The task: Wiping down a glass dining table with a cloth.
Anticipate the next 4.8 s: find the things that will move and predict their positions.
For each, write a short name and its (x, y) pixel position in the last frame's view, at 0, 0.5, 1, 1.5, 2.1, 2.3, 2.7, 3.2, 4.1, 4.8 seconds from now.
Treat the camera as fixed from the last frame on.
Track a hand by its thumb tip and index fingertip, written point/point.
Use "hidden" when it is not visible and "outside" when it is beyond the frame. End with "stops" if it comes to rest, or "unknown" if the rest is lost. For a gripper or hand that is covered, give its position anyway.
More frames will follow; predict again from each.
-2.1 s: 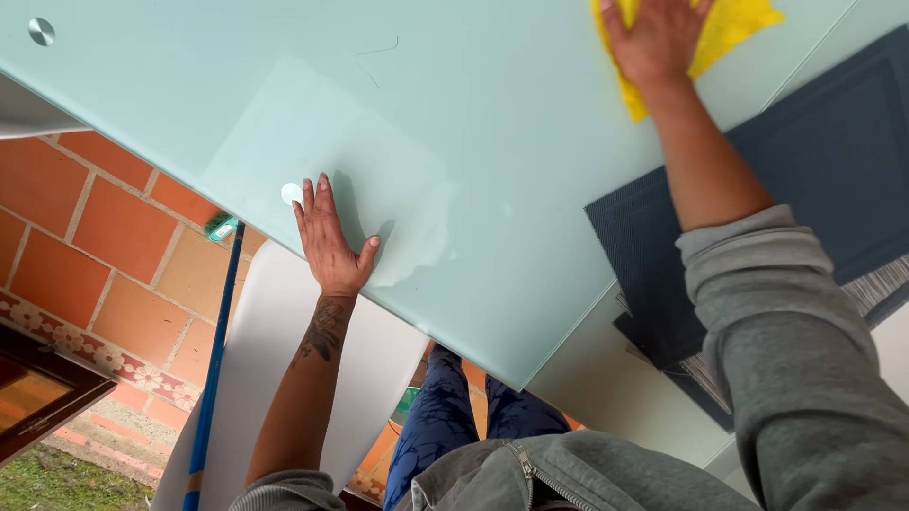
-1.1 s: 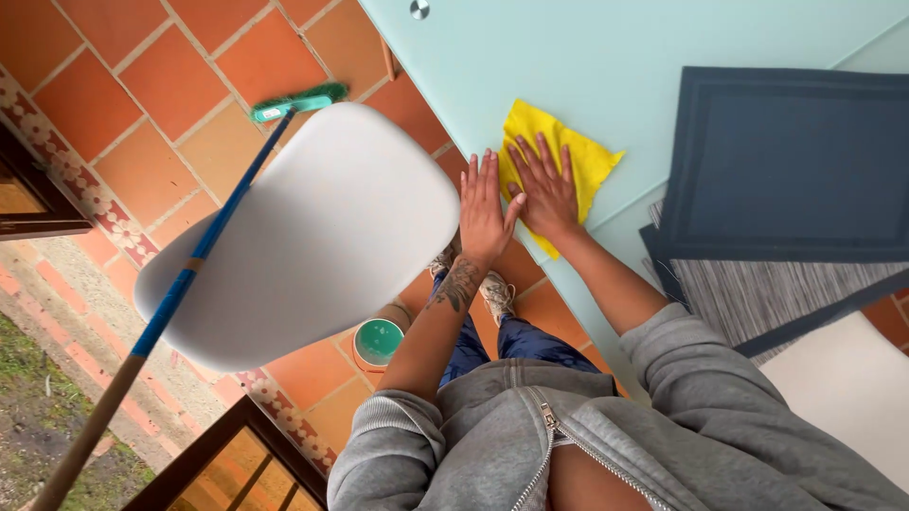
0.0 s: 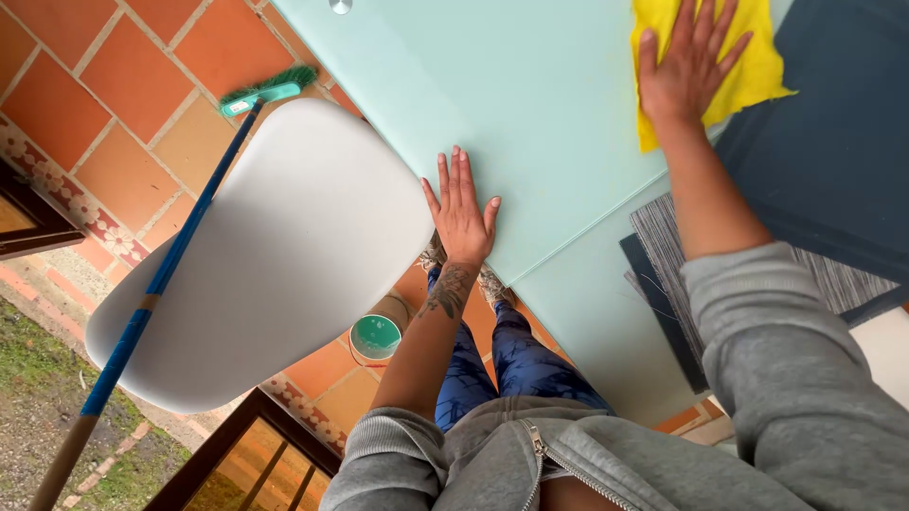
yellow cleaning cloth: (706, 60) (511, 211) (494, 243) outside outside outside outside outside outside outside
left hand: (499, 191)/(460, 153) (483, 236)/(430, 195) (409, 393)/(367, 368) outside outside outside outside outside outside outside
right hand: (632, 38)/outside (471, 241)/(457, 193) (469, 263)/(442, 232) (276, 501)/outside outside outside (29, 470)/(14, 475) outside outside outside

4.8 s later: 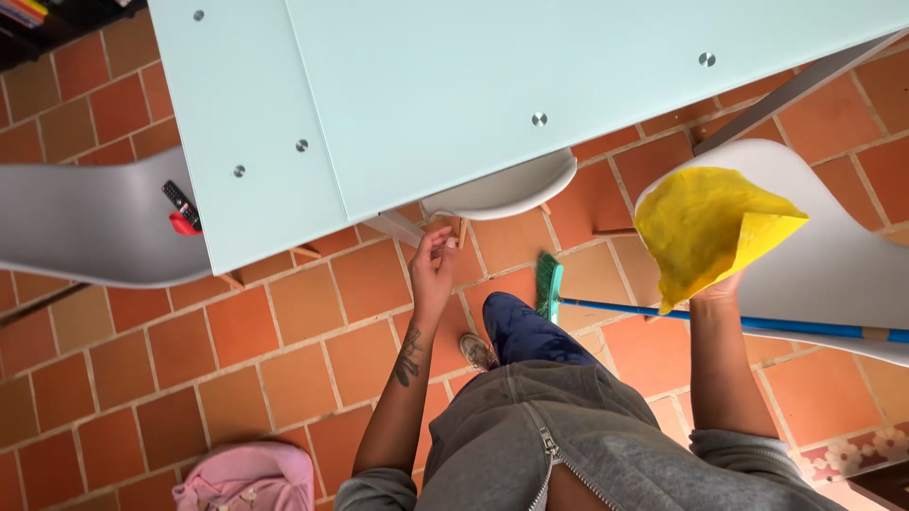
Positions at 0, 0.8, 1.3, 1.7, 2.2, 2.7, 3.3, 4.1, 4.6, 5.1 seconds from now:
yellow cleaning cloth: (707, 230) outside (403, 114) (674, 35) (420, 143) (484, 68) (525, 83) (425, 103) outside outside
left hand: (453, 237)/(451, 226) (370, 125)/(350, 122) (369, 122)/(348, 121) (369, 126)/(348, 122) (357, 130)/(339, 123) (301, 145)/(306, 137) (318, 121)/(310, 114) (292, 19)/(291, 16) outside (309, 2)/outside
right hand: (755, 212)/(712, 184) outside (384, 128)/(375, 100) (632, 26)/(666, 7) (401, 166)/(396, 132) (443, 75)/(470, 44) (487, 77)/(515, 53) (391, 114)/(404, 85) outside outside

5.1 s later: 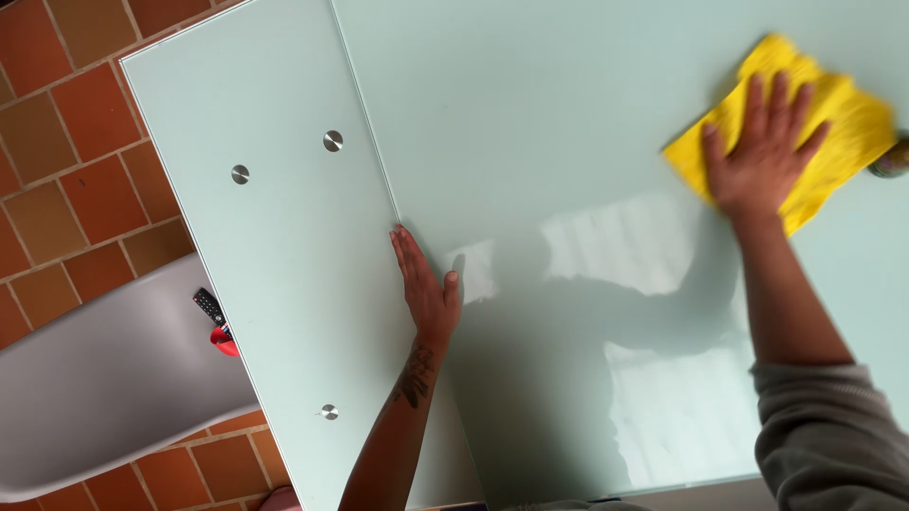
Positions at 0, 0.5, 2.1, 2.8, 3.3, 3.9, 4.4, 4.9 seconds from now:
yellow cleaning cloth: (781, 135) (441, 111) (734, 16) (593, 305) (801, 37) (408, 92) (748, 81) (517, 427)
left hand: (452, 269)/(402, 231) (460, 255)/(403, 223) (463, 255)/(403, 228) (460, 255)/(403, 228) (460, 250)/(404, 223) (465, 254)/(406, 226) (457, 252)/(402, 225) (389, 417)/(366, 384)
right hand: (701, 128)/(752, 78) (406, 146)/(386, 102) outside (537, 322)/(542, 275) (743, 7)/outside (375, 110)/(360, 64) (675, 59)/(734, 21) (480, 445)/(470, 407)

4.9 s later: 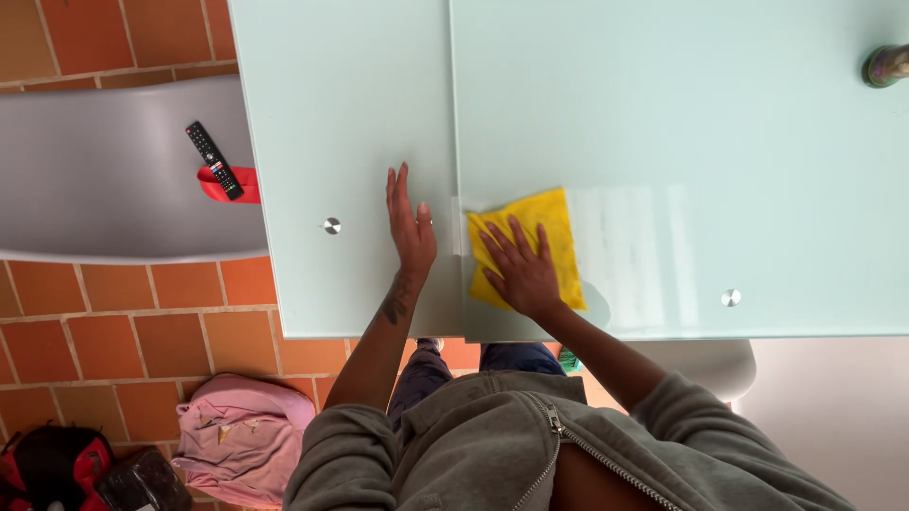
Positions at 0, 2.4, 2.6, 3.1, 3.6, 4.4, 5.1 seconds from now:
yellow cleaning cloth: (525, 251) outside (270, 91) (357, 236) (414, 290) (406, 250) (396, 218)
left hand: (421, 198)/(403, 167) (269, 199)/(274, 187) (264, 203)/(265, 185) (267, 237)/(279, 220) (262, 249)/(278, 236) (242, 205)/(267, 194) (245, 142)/(253, 127)
right hand: (486, 265)/(486, 226) (232, 1)/outside (244, 107)/(234, 63) (331, 232)/(351, 202) (396, 273)/(423, 256) (384, 232)/(411, 206) (369, 213)/(392, 176)

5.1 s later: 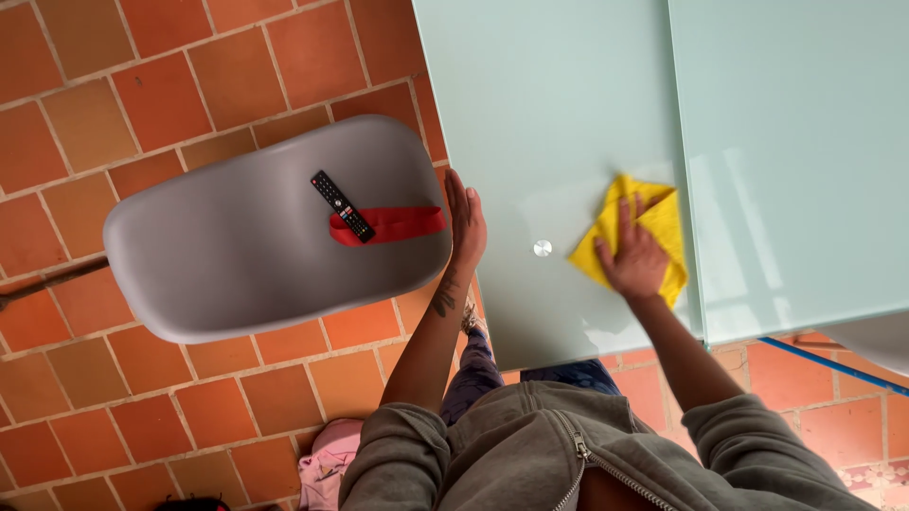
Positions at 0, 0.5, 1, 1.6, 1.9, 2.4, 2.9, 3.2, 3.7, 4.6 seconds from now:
yellow cleaning cloth: (633, 238) (496, 56) (626, 163) (453, 59) (557, 180) (505, 87) outside (501, 79) (613, 166) (579, 330)
left hand: (468, 190)/(450, 174) (465, 188)/(448, 164) (465, 166)/(442, 146) (464, 163)/(441, 143) (462, 161)/(438, 143) (470, 154)/(444, 135) (470, 155)/(444, 136) (467, 166)/(443, 147) (456, 248)/(448, 224) (485, 307)/(474, 278)
right hand: (595, 239)/(623, 197) (460, 70)/(478, 15) (584, 163)/(624, 117) (423, 78)/(420, 25) (522, 187)/(539, 138) unknown

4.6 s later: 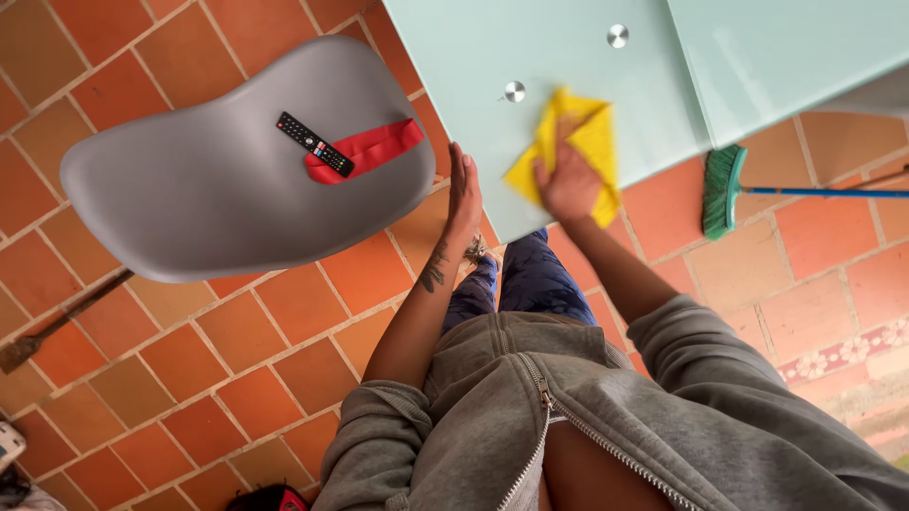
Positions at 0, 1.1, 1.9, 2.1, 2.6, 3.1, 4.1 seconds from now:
yellow cleaning cloth: (571, 156) (769, 75) (778, 38) outside outside outside outside
left hand: (466, 153)/(452, 140) (742, 45)/(703, 4) (799, 25)/outside (807, 14)/outside (793, 3)/outside (763, 25)/outside (780, 9)/outside
right hand: (536, 159)/(561, 118) (726, 101)/(735, 45) (727, 74)/(733, 18) outside outside outside (801, 51)/(777, 17)

